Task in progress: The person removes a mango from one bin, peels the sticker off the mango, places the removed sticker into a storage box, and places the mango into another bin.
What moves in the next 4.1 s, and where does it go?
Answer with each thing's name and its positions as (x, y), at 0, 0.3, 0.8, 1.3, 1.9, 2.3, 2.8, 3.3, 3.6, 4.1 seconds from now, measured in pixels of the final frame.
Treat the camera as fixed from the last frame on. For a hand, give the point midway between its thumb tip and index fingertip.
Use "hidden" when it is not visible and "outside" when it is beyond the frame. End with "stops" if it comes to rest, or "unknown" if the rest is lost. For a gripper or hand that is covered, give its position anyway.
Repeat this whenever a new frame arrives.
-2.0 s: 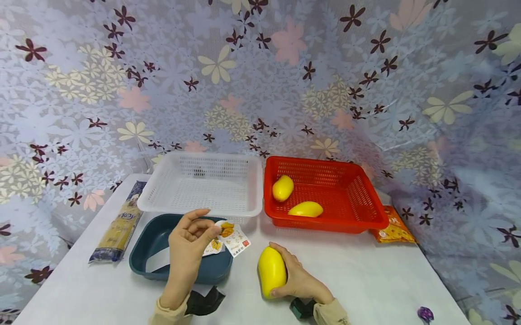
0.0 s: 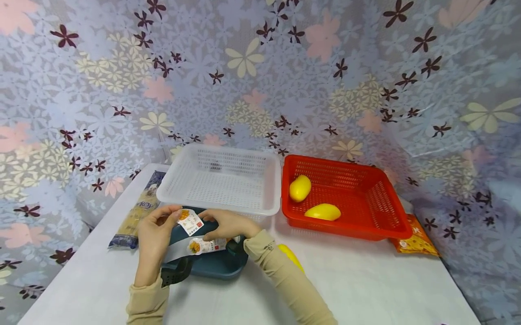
small printed mango sticker: (190, 221) (185, 221) (189, 213) (179, 205) (206, 214) (225, 218) (228, 216) (228, 214) (226, 217) (227, 218)
white sticker backing strip: (195, 246) (192, 246) (191, 248) (202, 238) (238, 230) (240, 237) (244, 240) (239, 237) (234, 237) (234, 241)
left hand: (188, 207) (184, 207) (187, 204) (181, 201) (211, 205) (230, 210) (230, 207) (232, 212) (231, 214) (231, 216)
right hand: (207, 226) (202, 232) (195, 239) (201, 225) (240, 212) (246, 220) (248, 219) (247, 219) (246, 220) (247, 224)

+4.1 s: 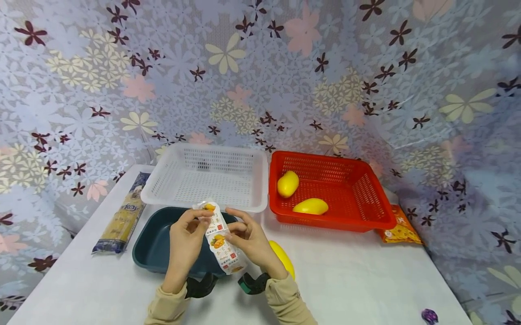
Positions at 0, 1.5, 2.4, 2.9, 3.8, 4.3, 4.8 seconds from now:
large yellow mango: (281, 262) (281, 262) (281, 262) (281, 268) (282, 269) (287, 254) (301, 220)
small printed mango sticker: (212, 218) (186, 219) hidden hidden hidden hidden hidden
white sticker backing strip: (220, 240) (195, 239) (227, 241) stops
left hand: (216, 215) (190, 211) (281, 248) (295, 262) (298, 278) (304, 262) (317, 225)
right hand: (233, 222) (325, 217) (349, 218) (343, 219) stops

